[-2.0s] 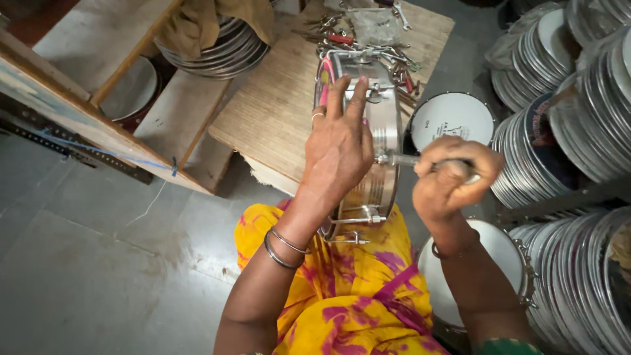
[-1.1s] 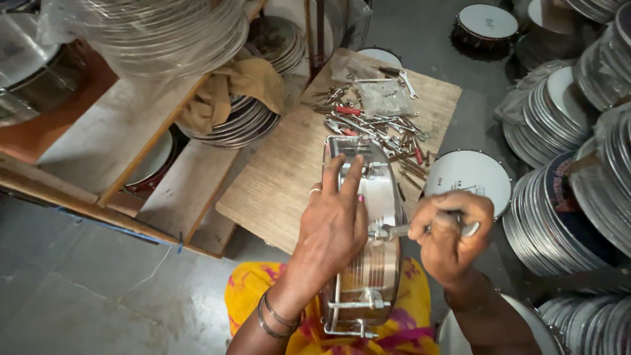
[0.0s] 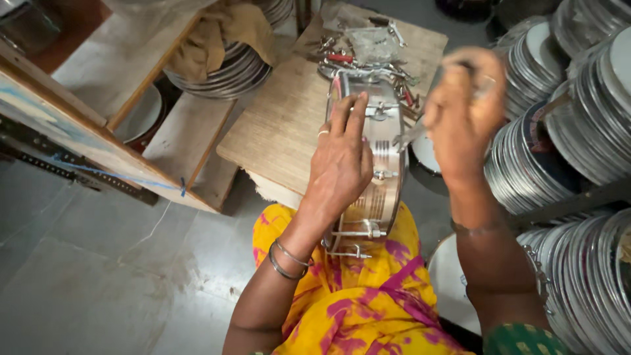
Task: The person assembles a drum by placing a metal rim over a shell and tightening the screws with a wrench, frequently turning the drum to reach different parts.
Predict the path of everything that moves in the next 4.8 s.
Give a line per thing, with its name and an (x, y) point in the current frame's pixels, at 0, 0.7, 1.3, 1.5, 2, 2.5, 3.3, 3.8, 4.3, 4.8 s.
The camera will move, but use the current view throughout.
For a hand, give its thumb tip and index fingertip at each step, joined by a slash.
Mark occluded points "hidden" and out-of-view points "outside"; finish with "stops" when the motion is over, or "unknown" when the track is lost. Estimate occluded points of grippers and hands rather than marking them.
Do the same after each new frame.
chrome snare drum with colorful head: (365, 164) (367, 154) (368, 153) (370, 148) (370, 159) (374, 149) (371, 157) (363, 163) stops
steel open-ended wrench: (438, 118) (416, 136) (428, 175) (432, 152) (455, 128) (434, 172) (475, 131) (442, 136) (425, 106) (473, 73)
left hand: (361, 141)/(360, 92) (366, 149)/(373, 97) (369, 135)/(371, 93) (373, 136)/(379, 87) (373, 136)/(372, 90) (382, 133)/(371, 89) (379, 139)/(367, 100) (357, 159)/(351, 121) (357, 157)/(349, 112) (359, 157)/(349, 110)
right hand: (441, 71)/(438, 69) (411, 95)/(410, 93) (435, 162)/(443, 155) (436, 132)/(444, 125) (456, 94)/(459, 85) (437, 172)/(446, 163) (481, 116)/(496, 100) (452, 134)/(476, 115) (428, 77)/(440, 62) (457, 60)/(473, 36)

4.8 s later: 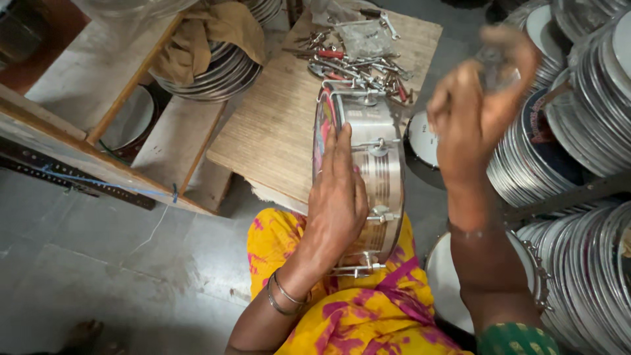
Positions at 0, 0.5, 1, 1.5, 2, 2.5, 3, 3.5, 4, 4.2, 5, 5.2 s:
steel open-ended wrench: (473, 87) (427, 135) (483, 82) (419, 131) (423, 111) (455, 111) (429, 166) (420, 109) (461, 135) (422, 170) (421, 162) (419, 162)
left hand: (351, 174)/(339, 125) (350, 179)/(337, 129) (347, 178)/(330, 130) (349, 177)/(331, 127) (361, 185)/(348, 135) (369, 190)/(356, 138) (362, 178)/(344, 129) (365, 192)/(348, 138) (376, 190)/(363, 139) (367, 186)/(352, 133) (350, 182)/(336, 133) (351, 182)/(335, 134)
right hand: (456, 72)/(474, 46) (440, 112)/(456, 96) (462, 55)/(484, 36) (433, 107)/(446, 95) (418, 72)/(416, 60) (470, 65)/(477, 55) (427, 172)/(457, 172) (440, 70)/(452, 52) (491, 101)/(516, 77) (435, 135)/(448, 113) (432, 161)/(454, 153) (431, 167)/(452, 163)

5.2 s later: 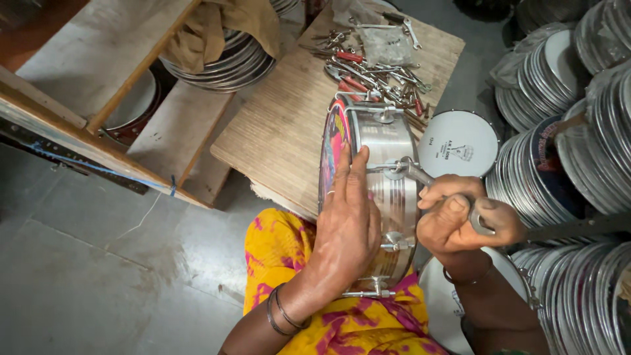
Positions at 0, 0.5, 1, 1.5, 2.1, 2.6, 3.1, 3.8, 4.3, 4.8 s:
chrome snare drum with colorful head: (370, 193) (372, 197) (370, 193) (380, 199) (377, 201) (376, 206) (374, 199) (372, 197) (372, 206) (371, 200)
steel open-ended wrench: (444, 191) (436, 127) (433, 175) (431, 139) (461, 178) (435, 177) (471, 171) (448, 180) (458, 138) (440, 177)
left hand: (365, 201)/(355, 150) (369, 200)/(359, 149) (362, 190)/(350, 138) (383, 228)/(380, 172) (376, 217)/(370, 162) (377, 221)/(369, 166) (370, 213)/(361, 164) (365, 212)/(354, 163) (364, 207)/(350, 154) (358, 202)/(345, 151)
right hand: (456, 198)/(481, 198) (447, 82)/(461, 67) (438, 165)/(463, 163) (429, 99)/(434, 85) (478, 157)/(511, 137) (461, 137)/(477, 118) (500, 147)/(526, 136) (463, 170)/(482, 169) (468, 110)/(481, 94) (444, 177)/(465, 170)

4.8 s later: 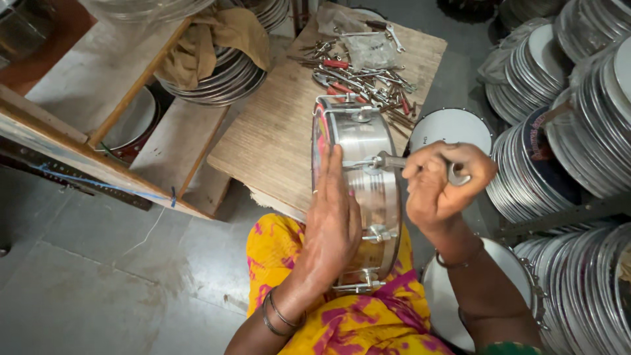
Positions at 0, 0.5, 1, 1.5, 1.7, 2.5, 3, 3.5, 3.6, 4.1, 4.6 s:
chrome snare drum with colorful head: (358, 191) (357, 187) (361, 207) (360, 207) (341, 206) (325, 203) (348, 175) (357, 171) (358, 172) (359, 176) (377, 177)
steel open-ended wrench: (420, 166) (413, 136) (398, 135) (447, 168) (455, 160) hidden hidden (456, 136) (457, 154) (418, 194) (444, 191)
left hand: (346, 195)/(329, 147) (351, 200)/(338, 153) (353, 205)/(337, 161) (349, 143)/(331, 113) (313, 150)/(304, 135) (291, 161)/(284, 148) (322, 182)/(321, 175) (345, 178)/(337, 167) (350, 179)/(342, 168) (360, 185)/(353, 173) (386, 192)/(383, 179)
right hand: (424, 165)/(442, 157) (425, 97)/(430, 92) (395, 92)/(394, 83) (447, 130)/(456, 104) (481, 116)/(468, 109) (361, 215)/(360, 224) (373, 176)/(375, 177) (478, 118)/(490, 99) (489, 141)/(509, 115) (424, 201)/(451, 189) (453, 190)/(473, 179)

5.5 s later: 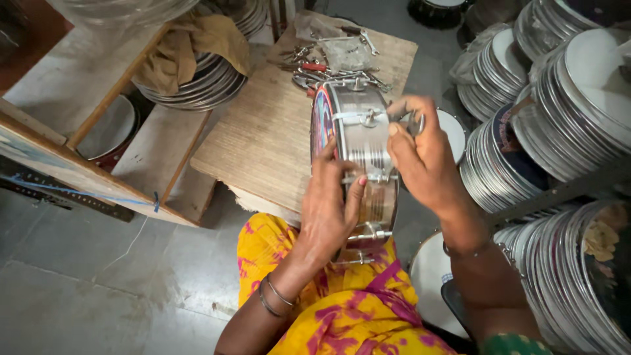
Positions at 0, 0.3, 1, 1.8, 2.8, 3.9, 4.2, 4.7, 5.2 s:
chrome snare drum with colorful head: (355, 170) (356, 181) (347, 183) (353, 177) (359, 179) (359, 176) (358, 175) (356, 173) (360, 193)
steel open-ended wrench: (402, 148) (404, 177) (397, 171) (403, 125) (425, 147) (427, 161) (424, 146) (418, 120) (420, 154)
left hand: (363, 177)/(359, 163) (361, 146)/(347, 111) (340, 168)/(339, 149) (352, 187)/(359, 153) (365, 187)/(369, 152) (361, 172)/(365, 139) (360, 174)/(364, 137) (355, 173)/(358, 135) (355, 139)/(342, 108)
right hand: (392, 128)/(394, 112) (395, 169)/(396, 148) (404, 171)/(416, 159) (395, 94)/(400, 78) (440, 125)/(449, 112) (436, 155)/(458, 142) (434, 133)/(443, 125) (420, 87)/(422, 85) (412, 128)/(415, 123)

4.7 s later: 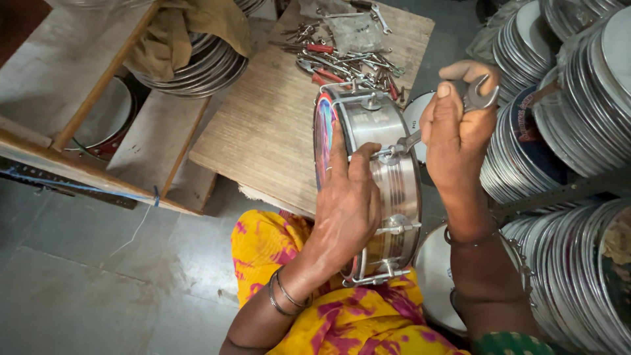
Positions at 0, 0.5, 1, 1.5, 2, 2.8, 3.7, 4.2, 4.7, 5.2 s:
chrome snare drum with colorful head: (368, 183) (370, 202) (339, 203) (331, 200) (341, 171) (346, 174) (358, 173) (351, 173) stops
steel open-ended wrench: (440, 124) (441, 164) hidden hidden hidden (427, 174) (419, 131) (419, 176) (420, 168) (411, 128)
left hand: (366, 182)/(370, 141) (367, 143)/(351, 107) (293, 155)/(285, 136) (292, 153)/(288, 137) (322, 170)/(321, 166) (353, 174)/(345, 163) (370, 176)/(367, 162) (357, 166)/(351, 155) (359, 173)/(352, 159) (362, 173)/(358, 161)
right hand: (444, 87)/(446, 83) (434, 135)/(437, 129) (397, 179)/(393, 189) (369, 197)/(359, 196) (369, 149)/(376, 147) (434, 172)/(469, 157) (415, 92)/(416, 74) (429, 178)/(453, 164) (424, 157)/(442, 146) (411, 86)/(412, 73)

